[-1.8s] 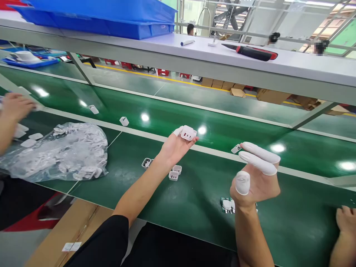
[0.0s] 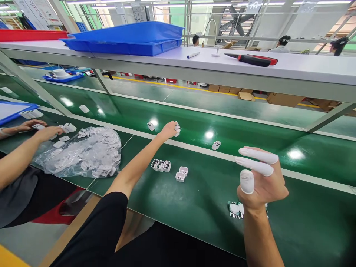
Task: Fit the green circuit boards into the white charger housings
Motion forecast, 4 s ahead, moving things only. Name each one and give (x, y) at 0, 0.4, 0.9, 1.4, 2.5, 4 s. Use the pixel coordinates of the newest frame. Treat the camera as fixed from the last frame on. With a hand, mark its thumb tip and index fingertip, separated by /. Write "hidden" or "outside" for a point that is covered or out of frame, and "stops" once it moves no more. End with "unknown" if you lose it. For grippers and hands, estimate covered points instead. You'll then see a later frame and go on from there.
white charger housing: (177, 130) (179, 131) (207, 140) (208, 142) (280, 154) (212, 159)
green circuit board: hidden hidden (209, 146) (220, 145) (251, 146) (235, 156)
left hand: (177, 132)/(177, 129) (177, 133)/(175, 129) (202, 148)/(207, 135) (203, 148)/(208, 140) (210, 142)/(210, 143) (215, 162)/(219, 152)
right hand: (240, 167)/(238, 160) (248, 168)/(245, 162) (212, 150)/(215, 141) (223, 145)/(222, 137) (223, 151)/(230, 136) (216, 178)/(235, 158)

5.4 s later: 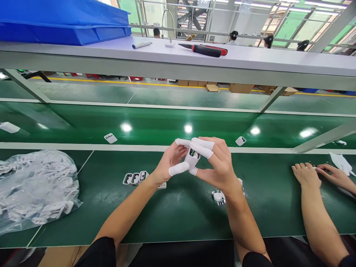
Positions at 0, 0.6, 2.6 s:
white charger housing: (192, 157) (189, 153) (237, 175)
green circuit board: (194, 154) (190, 146) hidden
left hand: (189, 164)/(192, 145) (189, 165)/(184, 143) (237, 158)/(239, 170)
right hand: (194, 158)/(190, 146) (192, 157)/(191, 152) (169, 211)/(168, 208)

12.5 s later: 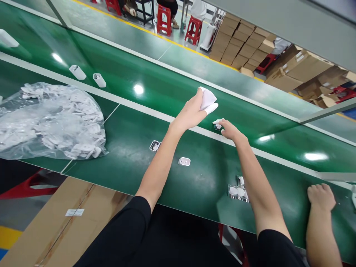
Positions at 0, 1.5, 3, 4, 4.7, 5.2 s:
white charger housing: (207, 99) (253, 139) (268, 144) (300, 153) (230, 109) (209, 113)
green circuit board: hidden (275, 159) (267, 156) (261, 146) hidden hidden
left hand: (215, 106)/(209, 99) (255, 155)/(267, 147) (249, 152)/(268, 147) (258, 161)/(271, 136) (221, 94)/(218, 102) (205, 104)/(204, 110)

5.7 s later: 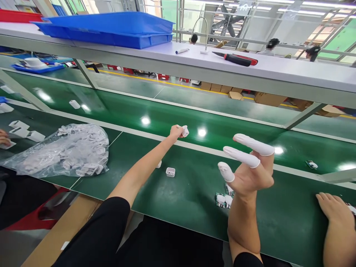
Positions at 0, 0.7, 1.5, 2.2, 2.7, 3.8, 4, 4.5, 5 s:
white charger housing: (185, 131) (151, 126) stops
white charger housing: (170, 172) (170, 172) (194, 165) (197, 179) (197, 178) (194, 176) (195, 173) (189, 170) (194, 174)
green circuit board: (220, 200) (220, 200) (220, 200) (220, 200) (220, 200) (202, 178) stops
left hand: (185, 125)/(184, 127) (173, 165)/(167, 163) (196, 174)/(194, 166) (199, 187)/(195, 181) (199, 187)/(194, 181) (195, 182)/(197, 174) (195, 180)/(197, 171) (193, 178)/(190, 167) (193, 180)/(199, 170)
right hand: (220, 159)/(226, 150) (243, 149)/(250, 139) (251, 142)/(252, 144) (229, 189)/(228, 184) (230, 192)/(231, 192) (200, 185)/(207, 173) stops

